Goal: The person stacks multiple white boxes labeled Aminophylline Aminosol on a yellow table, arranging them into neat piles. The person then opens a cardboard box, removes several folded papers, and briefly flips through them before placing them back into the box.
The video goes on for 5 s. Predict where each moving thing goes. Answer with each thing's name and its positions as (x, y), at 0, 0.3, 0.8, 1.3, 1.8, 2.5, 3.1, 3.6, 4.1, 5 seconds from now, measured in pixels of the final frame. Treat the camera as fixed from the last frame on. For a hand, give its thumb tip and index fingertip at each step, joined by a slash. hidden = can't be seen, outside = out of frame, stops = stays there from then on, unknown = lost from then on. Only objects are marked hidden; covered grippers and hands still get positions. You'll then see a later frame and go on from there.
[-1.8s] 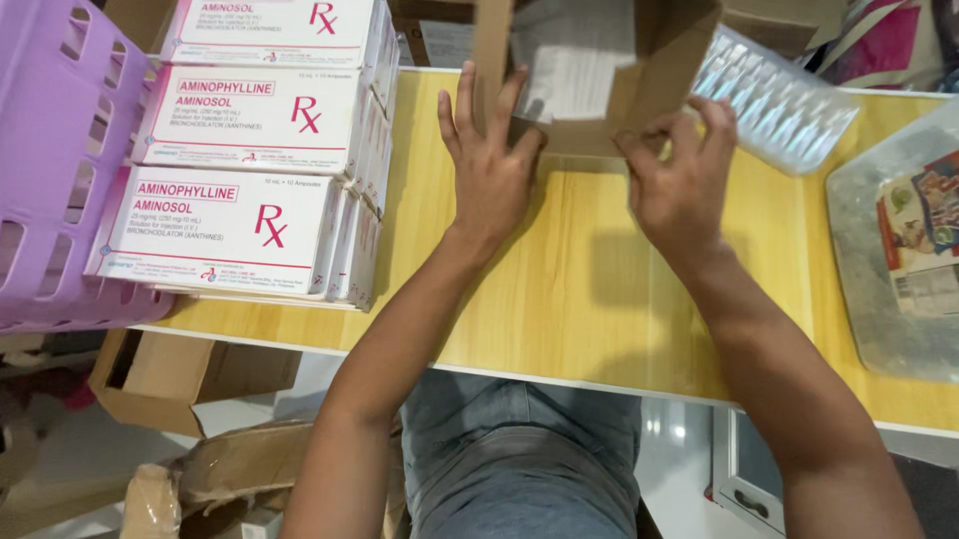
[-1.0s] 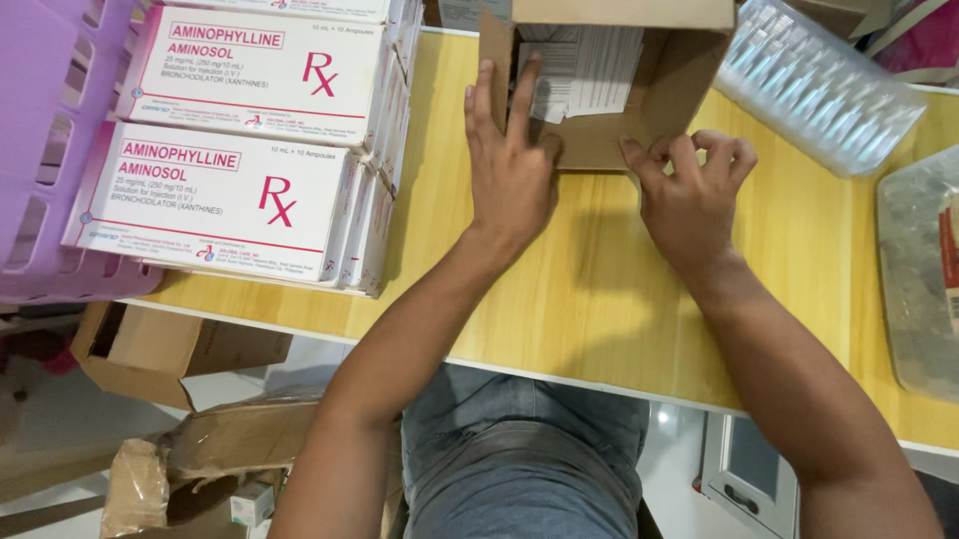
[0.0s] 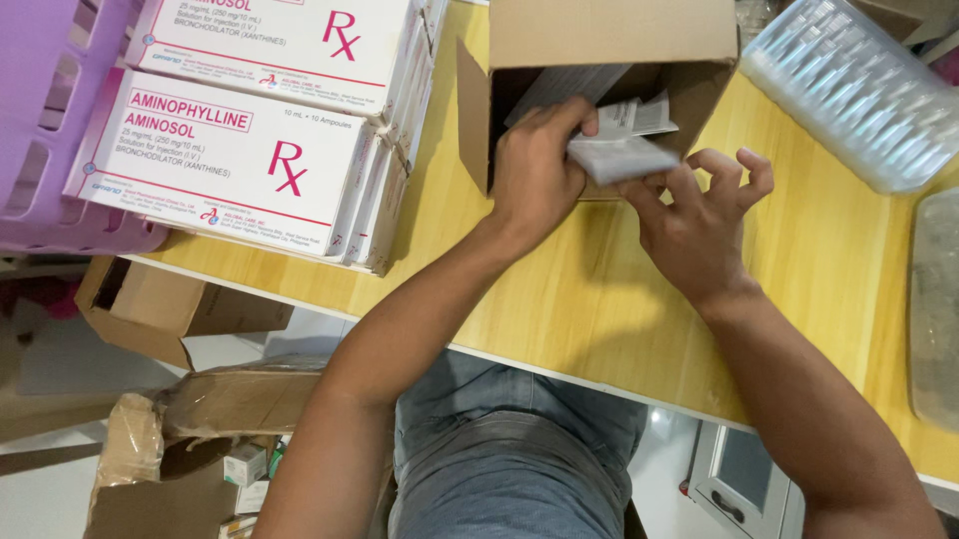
brown cardboard box: (599, 82) (604, 93) (598, 97) (606, 90) (632, 79) (594, 94) (584, 107) (583, 109) (589, 106) (586, 120)
bunch of folded white leaflets: (622, 142) (634, 100) (635, 123) (619, 109) (609, 120) (565, 100) (584, 130) (594, 141) (598, 158) (592, 195)
left hand: (573, 151)/(584, 125) (576, 118)/(583, 97) (567, 121)/(586, 100) (594, 137)/(616, 92) (644, 166)/(622, 150) (597, 166)/(580, 111) (571, 152)/(564, 114) (577, 151)/(566, 104) (599, 205)/(560, 167) (600, 217)/(573, 165)
right hand: (657, 193)/(627, 186) (659, 187)/(626, 185) (657, 190)/(632, 182) (657, 188)/(635, 182) (652, 182)/(652, 177) (622, 209)/(618, 209) (611, 231)/(616, 223) (613, 227)/(618, 220) (618, 213)/(622, 201) (652, 184)/(705, 133)

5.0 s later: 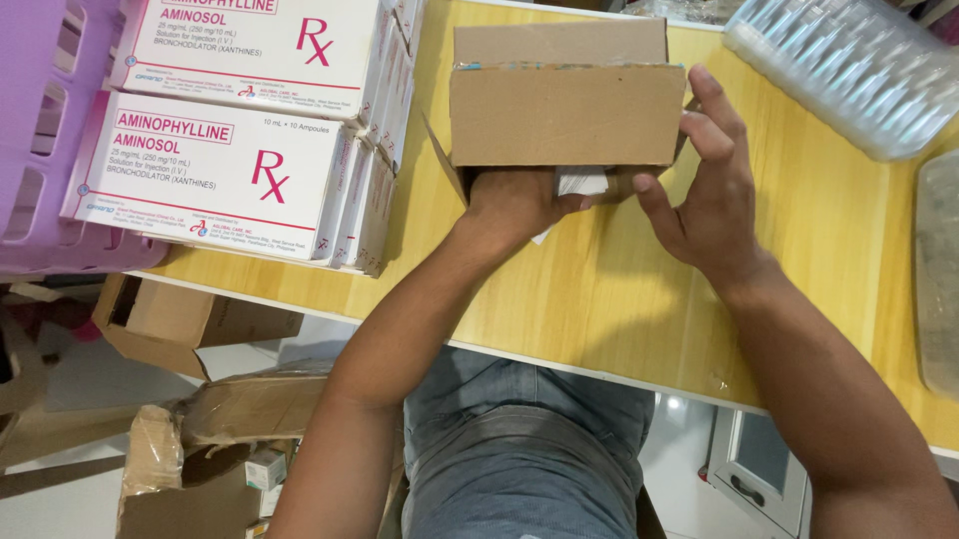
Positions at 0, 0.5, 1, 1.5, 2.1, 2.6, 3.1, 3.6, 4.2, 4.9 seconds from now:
brown cardboard box: (563, 108) (562, 106) (560, 103) (555, 86) outside outside (497, 39) stops
bunch of folded white leaflets: (577, 184) (572, 182) (574, 186) (580, 150) (565, 130) (571, 136) (609, 151) (616, 145) (611, 148) (621, 136)
left hand: (587, 206)/(556, 154) (585, 205)/(561, 150) (581, 204)/(568, 149) (570, 197)/(580, 118) (559, 177)/(565, 77) (575, 171)/(560, 78) (600, 136)/(577, 101) (590, 135)/(618, 108) (592, 139)/(605, 124) (601, 153)/(603, 125)
right hand: (634, 170)/(682, 113) (642, 165)/(688, 110) (656, 156)/(693, 164) (628, 118)/(654, 28) outside (549, 19)/outside (611, 172)/(633, 142) (673, 145)/(659, 129) (626, 176)/(625, 159) (646, 162)/(641, 144)

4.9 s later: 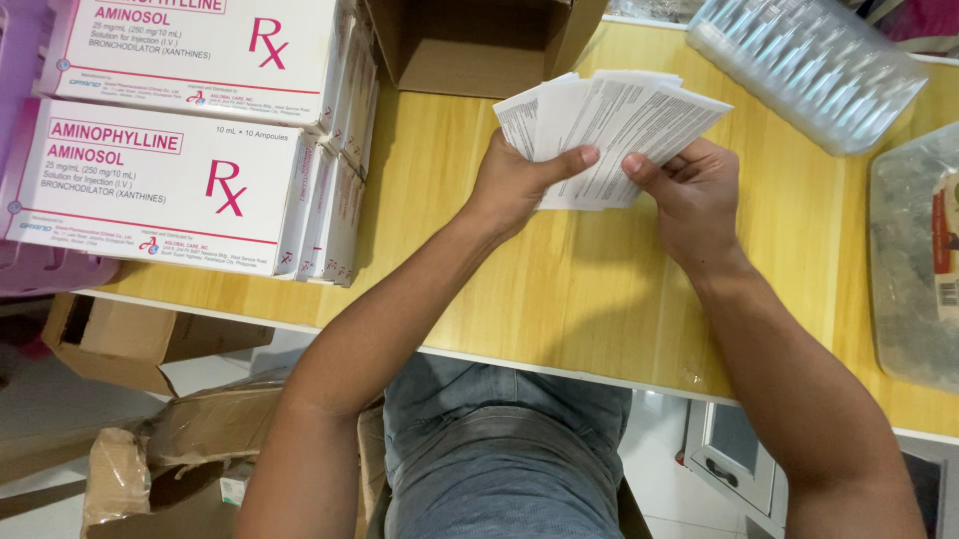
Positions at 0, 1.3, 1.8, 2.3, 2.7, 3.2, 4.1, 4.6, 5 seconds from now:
bunch of folded white leaflets: (607, 135) (627, 122) (598, 133) (590, 164) (622, 139) (617, 138) (584, 141) (617, 125) (594, 138)
left hand: (587, 151)/(589, 124) (580, 149)/(585, 124) (573, 142)/(586, 121) (586, 149)/(618, 135) (579, 147)/(593, 128) (586, 142)/(591, 115) (578, 139)/(590, 114) (576, 127)/(598, 112) (582, 148)/(581, 122)
right hand: (632, 161)/(627, 143) (709, 122)/(676, 105) (630, 166)/(639, 158) (588, 219)/(592, 202) (662, 147)/(691, 124) (662, 149)/(655, 148) (651, 148)/(642, 142) (689, 135)/(696, 143) (664, 147)/(662, 141)

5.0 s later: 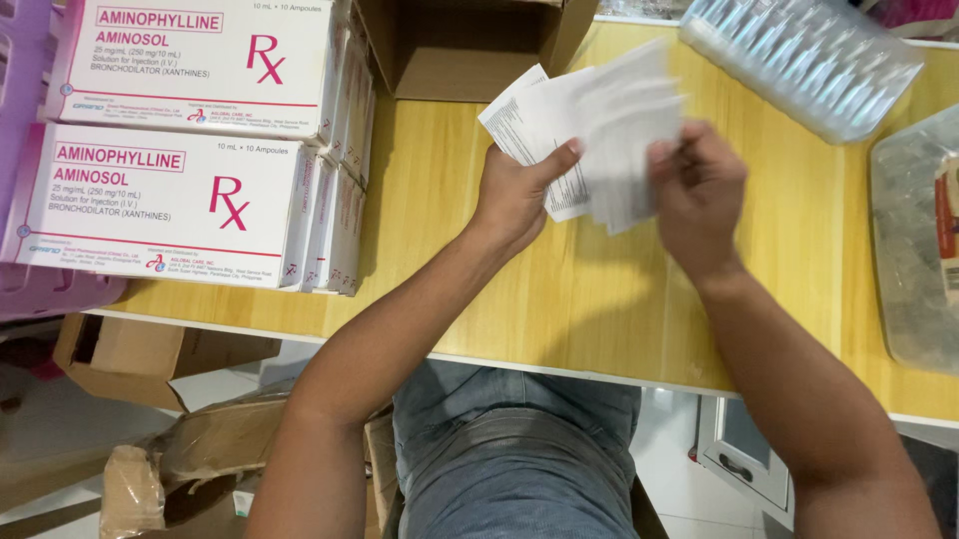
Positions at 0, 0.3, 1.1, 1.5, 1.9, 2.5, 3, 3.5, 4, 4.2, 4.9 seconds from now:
bunch of folded white leaflets: (587, 135) (582, 149) (623, 122) (616, 156) (627, 177) (583, 138) (603, 151) (628, 137) (623, 123) (618, 125) (591, 139)
left hand: (575, 146)/(574, 119) (572, 145)/(581, 127) (550, 114)/(598, 121) (565, 122)/(613, 135) (603, 160)/(629, 128) (557, 127)/(552, 103) (596, 159)/(582, 120) (586, 155)/(589, 135) (566, 142)/(577, 121) (569, 140)/(591, 129) (551, 122)/(584, 124)
right hand: (658, 141)/(656, 135) (632, 155)/(633, 145) (682, 126)/(675, 118) (647, 151)/(636, 147) (641, 156)/(635, 148) (718, 117)/(701, 107) (644, 145)/(640, 144) (730, 104)/(724, 98) (695, 122)/(689, 122) (674, 128)/(671, 126) (643, 146)/(649, 141)

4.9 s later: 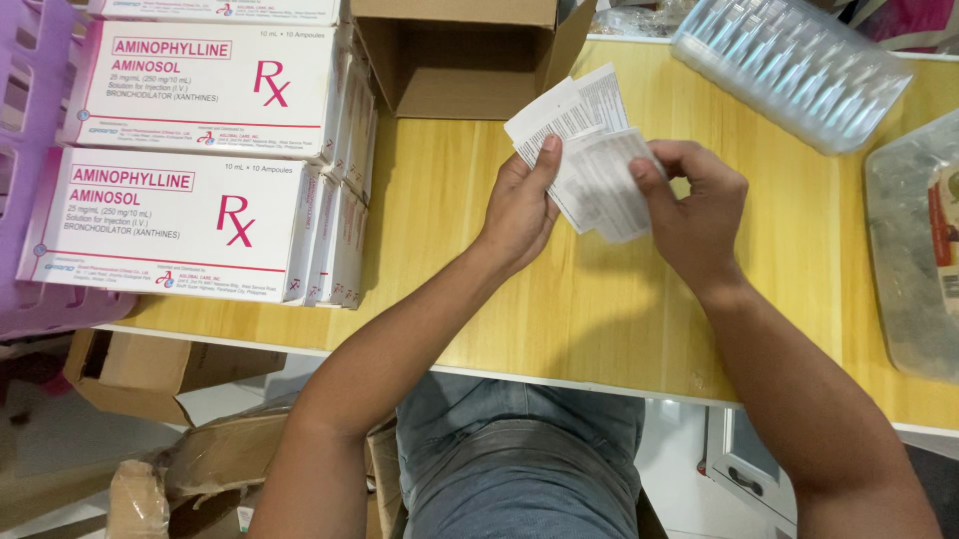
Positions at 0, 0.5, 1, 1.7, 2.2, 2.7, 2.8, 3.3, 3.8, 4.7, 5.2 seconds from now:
left hand: (548, 138)/(580, 140) (552, 137)/(587, 131) (561, 145)/(575, 129) (539, 129)/(565, 126) (549, 142)/(582, 142) (540, 133)/(575, 130) (539, 132)/(577, 132) (527, 132)/(562, 120) (546, 132)/(565, 119) (551, 132)/(566, 119) (540, 128)/(581, 114)
right hand: (638, 161)/(643, 156) (633, 164)/(638, 137) (620, 177)/(631, 157) (623, 176)/(628, 164) (626, 177)/(628, 173) (617, 178)/(619, 158) (616, 177)/(619, 164) (624, 174)/(628, 172) (623, 177)/(625, 173) (620, 177)/(617, 169) (649, 155)/(657, 144)

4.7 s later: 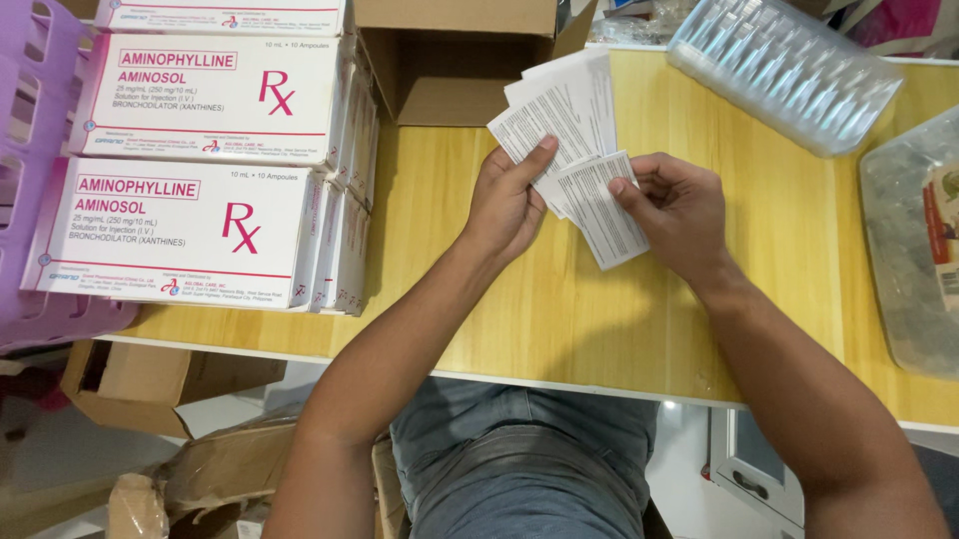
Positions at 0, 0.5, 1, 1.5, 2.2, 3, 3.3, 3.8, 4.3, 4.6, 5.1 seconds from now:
bunch of folded white leaflets: (572, 153) (584, 144) (595, 147) (594, 146) (594, 153) (593, 147) (599, 147) (595, 147) (587, 154) (584, 156) (578, 154)
left hand: (547, 140)/(562, 128) (536, 137)/(576, 123) (566, 171)/(599, 152) (545, 142)/(585, 133) (586, 182)/(597, 153) (560, 153)/(574, 135) (565, 155)/(576, 135) (556, 149)/(572, 142) (551, 143)/(566, 135) (548, 142)/(563, 135) (537, 139)/(553, 130)
right hand: (616, 184)/(613, 176) (644, 162)/(652, 151) (630, 175)/(633, 165) (697, 167)/(706, 156) (610, 192)/(625, 174) (628, 181)/(628, 173) (631, 176)/(627, 175) (633, 172)/(630, 180) (624, 180)/(622, 188) (618, 184)/(623, 195) (620, 182)/(616, 191)

